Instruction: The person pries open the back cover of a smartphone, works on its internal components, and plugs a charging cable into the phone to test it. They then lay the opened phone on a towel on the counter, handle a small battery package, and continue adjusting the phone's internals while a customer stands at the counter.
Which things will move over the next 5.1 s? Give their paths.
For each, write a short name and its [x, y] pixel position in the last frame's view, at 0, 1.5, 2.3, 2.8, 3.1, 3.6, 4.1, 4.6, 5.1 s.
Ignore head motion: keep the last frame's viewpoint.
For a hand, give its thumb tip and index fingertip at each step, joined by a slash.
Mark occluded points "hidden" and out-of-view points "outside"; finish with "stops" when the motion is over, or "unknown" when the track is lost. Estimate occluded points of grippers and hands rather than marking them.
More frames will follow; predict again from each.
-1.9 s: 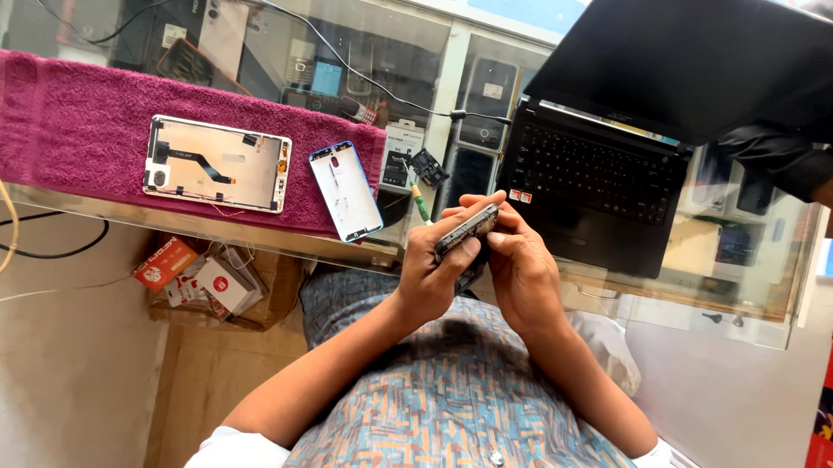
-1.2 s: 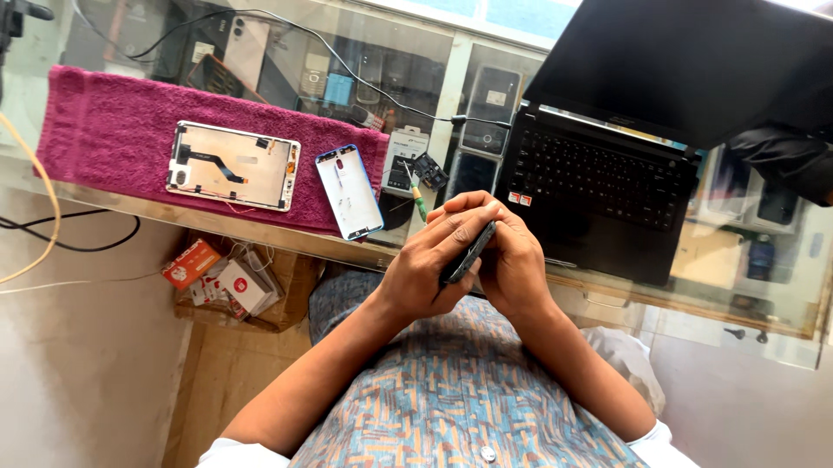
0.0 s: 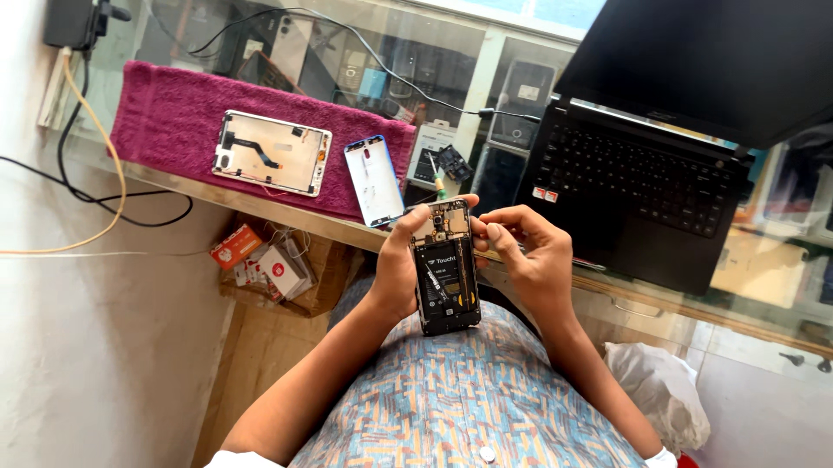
black smartphone with back cover removed: [445, 268] [332, 191] [320, 213] [320, 212] [316, 209] [313, 205] [318, 204] [350, 218] [392, 223]
left hand: [422, 206]/[474, 198] [324, 175]/[358, 160] [294, 124]/[367, 149] [322, 156]/[352, 158] [323, 155]/[340, 169] [322, 155]/[336, 166] [327, 149]/[338, 165] [337, 159]/[385, 188] [380, 178]/[426, 195]
right hand: [490, 226]/[485, 221] [355, 176]/[359, 173] [365, 177]/[366, 180] [359, 175]/[361, 180] [349, 175]/[353, 182] [346, 174]/[352, 183] [351, 170]/[356, 179] [393, 188]/[400, 193] [433, 190]/[435, 195]

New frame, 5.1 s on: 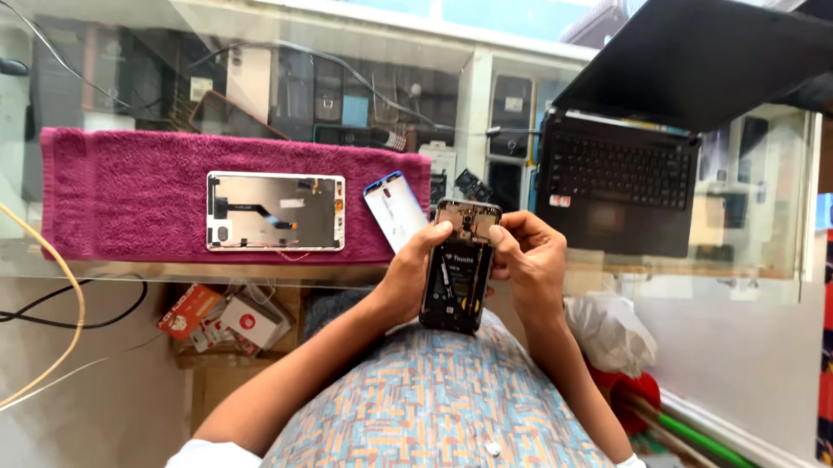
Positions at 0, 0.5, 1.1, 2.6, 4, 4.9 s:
black smartphone with back cover removed: [459, 266] [515, 277] [578, 288] [520, 278] [611, 316] [631, 322]
left hand: [444, 225]/[485, 231] [518, 252]/[535, 234] [606, 286]/[598, 234] [537, 266]/[532, 236] [616, 293]/[626, 276] [625, 311]/[629, 301]
right hand: [496, 226]/[492, 229] [543, 236]/[541, 239] [616, 243]/[602, 224] [553, 233]/[548, 217] [634, 270]/[616, 265] [661, 298]/[653, 284]

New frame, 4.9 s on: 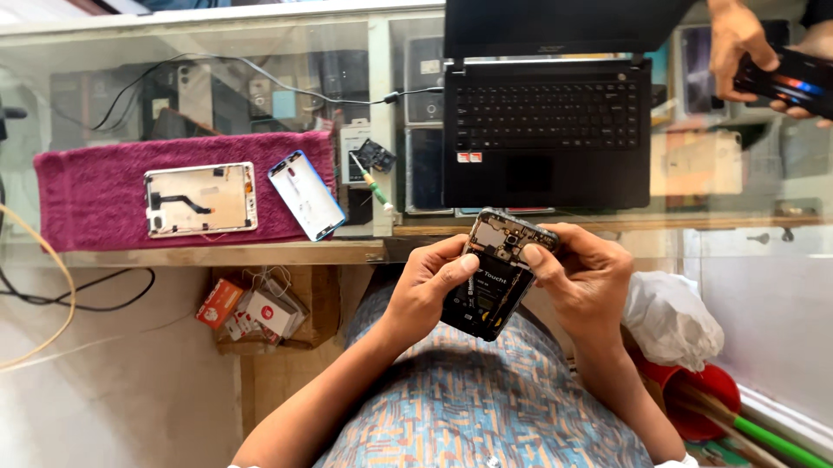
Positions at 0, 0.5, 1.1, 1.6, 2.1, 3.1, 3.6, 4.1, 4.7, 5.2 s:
black smartphone with back cover removed: [496, 273] [449, 276] [378, 259] [311, 245] [312, 232] [356, 235] [344, 246] [341, 246] [334, 262] [333, 263]
left hand: [474, 260]/[498, 251] [427, 261]/[449, 250] [361, 248]/[379, 242] [289, 244]/[303, 235] [284, 228]/[301, 217] [333, 224]/[350, 222] [352, 236]/[354, 212] [352, 238]/[353, 221] [345, 251]/[347, 233] [343, 252]/[346, 232]
right hand: [528, 244]/[530, 230] [470, 249]/[475, 232] [401, 226]/[405, 214] [338, 235]/[347, 223] [343, 214]/[349, 202] [376, 212]/[384, 201] [369, 210]/[375, 200] [360, 223]/[368, 211] [351, 235]/[357, 219] [352, 237]/[357, 219]

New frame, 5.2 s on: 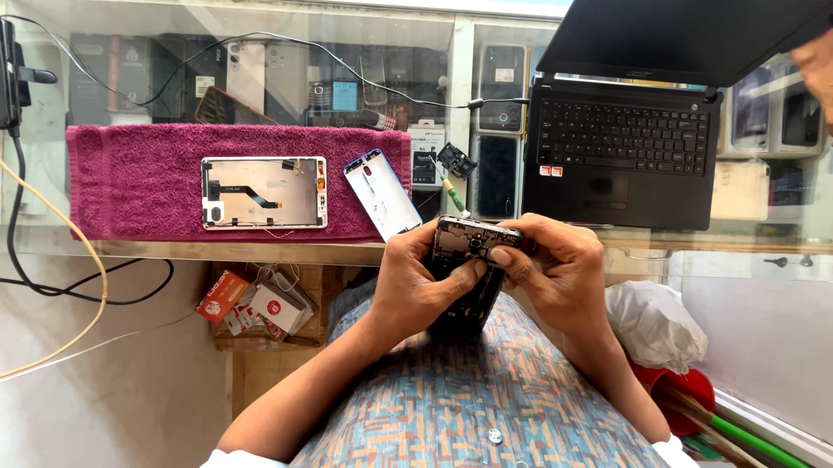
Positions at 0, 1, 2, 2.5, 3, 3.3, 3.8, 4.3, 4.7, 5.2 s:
black smartphone with back cover removed: [467, 276] [474, 265] [494, 262] [502, 272] [506, 281] [507, 280] [493, 266] [461, 245] [448, 245] [445, 255]
left hand: [481, 265]/[481, 244] [495, 261]/[495, 238] [507, 274]/[493, 253] [510, 278]/[503, 258] [511, 286]/[507, 263] [510, 284]/[506, 262] [505, 273]/[494, 259] [481, 229]/[475, 216] [450, 213]/[448, 200] [444, 222]/[443, 201]
right hand: [493, 251]/[492, 232] [502, 243]/[500, 227] [515, 268]/[516, 250] [517, 271]/[521, 249] [518, 279]/[523, 255] [518, 276]/[523, 256] [510, 266]/[511, 251] [492, 228]/[487, 219] [546, 246]/[545, 238] outside/[745, 427]

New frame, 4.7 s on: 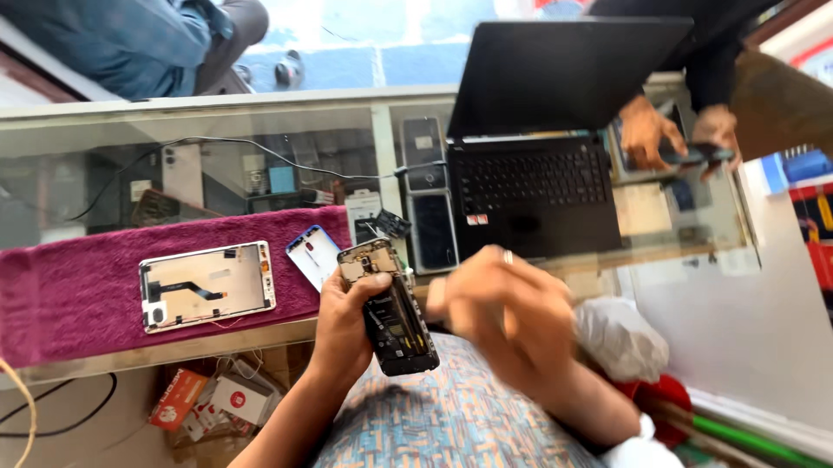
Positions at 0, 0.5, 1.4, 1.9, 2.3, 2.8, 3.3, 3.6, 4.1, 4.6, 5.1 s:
black smartphone with back cover removed: [389, 307] [387, 317] [422, 312] [455, 324] [457, 328] [432, 335] [336, 368] [281, 411] [285, 430] [271, 388] outside
left hand: [385, 277]/[383, 265] [381, 286]/[378, 267] [410, 295]/[414, 279] [433, 312]/[441, 296] [434, 322]/[437, 302] [405, 325]/[413, 308] [286, 365]/[300, 358] [187, 417]/[205, 382] [193, 452]/[219, 421] [183, 408]/[203, 400] outside
right hand: [454, 299]/[452, 293] outside/[568, 436] [429, 274]/[420, 267] [457, 284]/[444, 285] [453, 305]/[435, 302] [434, 304]/[418, 307] [351, 313]/[346, 327] [295, 343]/[290, 355] [276, 366]/[283, 392] [320, 392]/[303, 361] [267, 450]/[247, 426]

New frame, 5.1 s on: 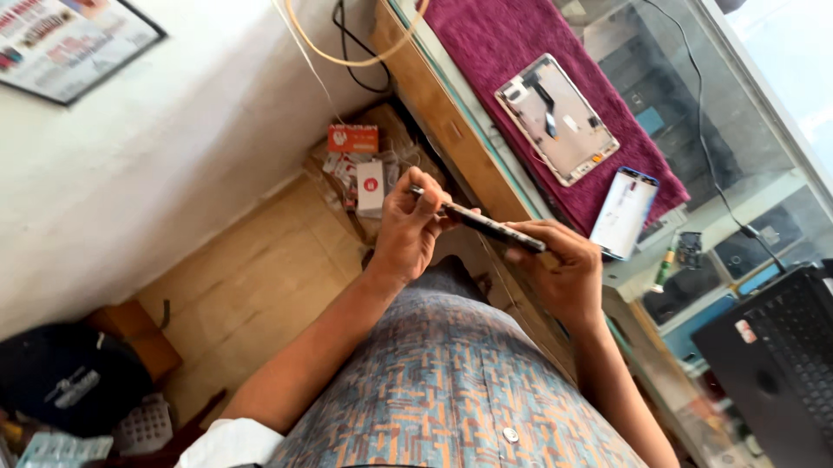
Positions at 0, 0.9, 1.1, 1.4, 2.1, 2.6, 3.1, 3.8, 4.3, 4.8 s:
black smartphone with back cover removed: [479, 221] [219, 251] [249, 230] [325, 205] [391, 213] [354, 211] [360, 198] [373, 195] [472, 248] [555, 251]
white charging cable: [307, 58] [312, 29] [360, 53] [348, 102] [276, 58] [185, 89] [268, 80] [294, 60] [328, 35] [450, 86]
left hand: [431, 192]/[430, 192] [142, 250]/[167, 251] [176, 213]/[202, 220] [262, 156]/[287, 176] [321, 161]/[342, 182] [272, 177]/[300, 192] [289, 169]/[305, 174] [346, 171]/[336, 170] [487, 227]/[458, 210] [582, 243]/[570, 224]
right hand: [509, 254]/[515, 226] [283, 135]/[293, 118] [332, 212]/[342, 206] [412, 263]/[411, 281] [511, 277]/[510, 266] [413, 239]/[420, 220] [408, 223]/[417, 215] [444, 285]/[452, 276] [471, 284]/[488, 264] [536, 281]/[550, 280]

